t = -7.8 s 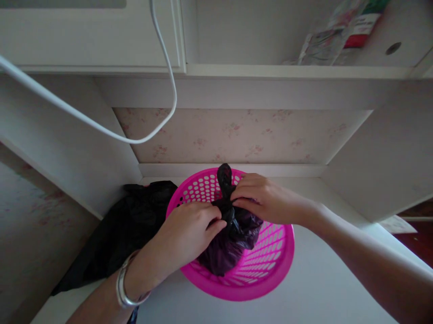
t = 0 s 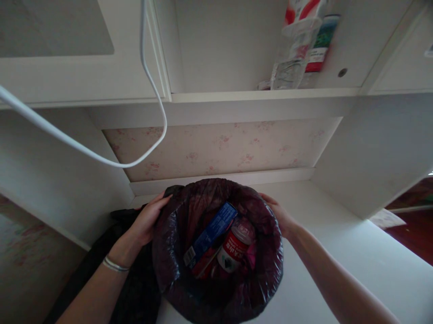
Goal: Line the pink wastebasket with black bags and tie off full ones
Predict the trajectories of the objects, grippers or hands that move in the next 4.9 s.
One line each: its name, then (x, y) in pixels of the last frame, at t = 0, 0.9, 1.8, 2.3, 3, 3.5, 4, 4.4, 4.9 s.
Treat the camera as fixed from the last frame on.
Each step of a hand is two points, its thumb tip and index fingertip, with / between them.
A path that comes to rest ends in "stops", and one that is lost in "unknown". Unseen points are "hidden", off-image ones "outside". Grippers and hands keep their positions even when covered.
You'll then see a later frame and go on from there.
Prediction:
black bag with trash: (218, 250) (220, 250) (212, 252) (215, 252) (226, 214) (223, 189) (221, 188) (214, 181) (219, 199)
pink wastebasket: (218, 252) (220, 251) (221, 220) stops
left hand: (176, 199)/(177, 193) (181, 185)/(184, 179) (138, 272)/(145, 258) unknown

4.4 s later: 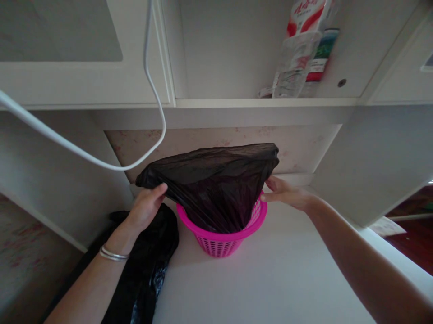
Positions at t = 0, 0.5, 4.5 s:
black bag with trash: (215, 184) (220, 202) (236, 261)
left hand: (166, 181)/(174, 176) (211, 180)/(213, 177) (152, 224)/(154, 218)
right hand: (258, 194)/(249, 174) (210, 212)/(206, 192) (338, 218)/(338, 215)

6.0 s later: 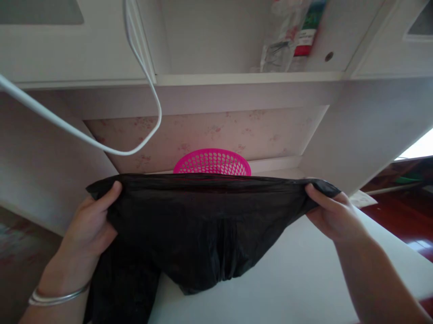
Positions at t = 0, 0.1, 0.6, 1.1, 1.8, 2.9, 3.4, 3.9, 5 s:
black bag with trash: (213, 225) (212, 228) (212, 229) (211, 230) (216, 257) (219, 282) (220, 275) (220, 287) (226, 280)
left hand: (129, 184)/(126, 182) (127, 186)/(121, 181) (52, 196)/(98, 172) (106, 182)/(136, 182) (167, 200)/(174, 217) (225, 229)/(223, 217) (219, 223)/(209, 227) unknown
right hand: (305, 185)/(302, 180) (311, 187)/(312, 178) (340, 186)/(328, 165) (308, 186)/(286, 188) (269, 196)/(266, 216) (226, 246)/(219, 231) (233, 234)/(235, 244) (232, 250)/(222, 233) (250, 224)/(247, 224)

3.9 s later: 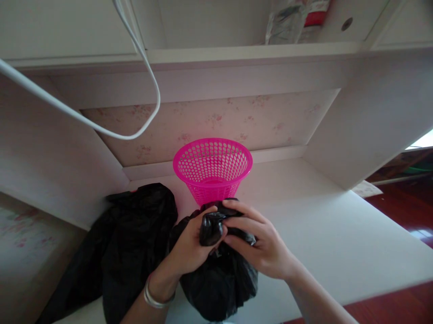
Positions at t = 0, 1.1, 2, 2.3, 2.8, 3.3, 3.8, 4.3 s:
black bag with trash: (219, 270) (225, 264) (220, 262) (218, 261) (218, 251) (220, 249) (216, 246) (216, 262)
right hand: (231, 236)/(221, 219) (250, 210)/(247, 210) (235, 227)/(226, 229) (238, 228)/(229, 221) (228, 234)/(222, 210) (240, 203)/(237, 201) (253, 202)/(252, 200) (210, 261)/(201, 266)

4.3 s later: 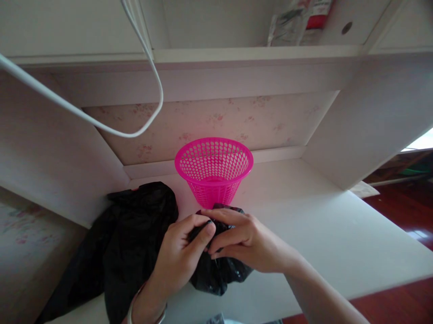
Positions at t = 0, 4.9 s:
black bag with trash: (220, 257) (306, 195)
empty black bag: (122, 248) (114, 232)
right hand: (214, 255)/(206, 260) (216, 203)/(202, 215)

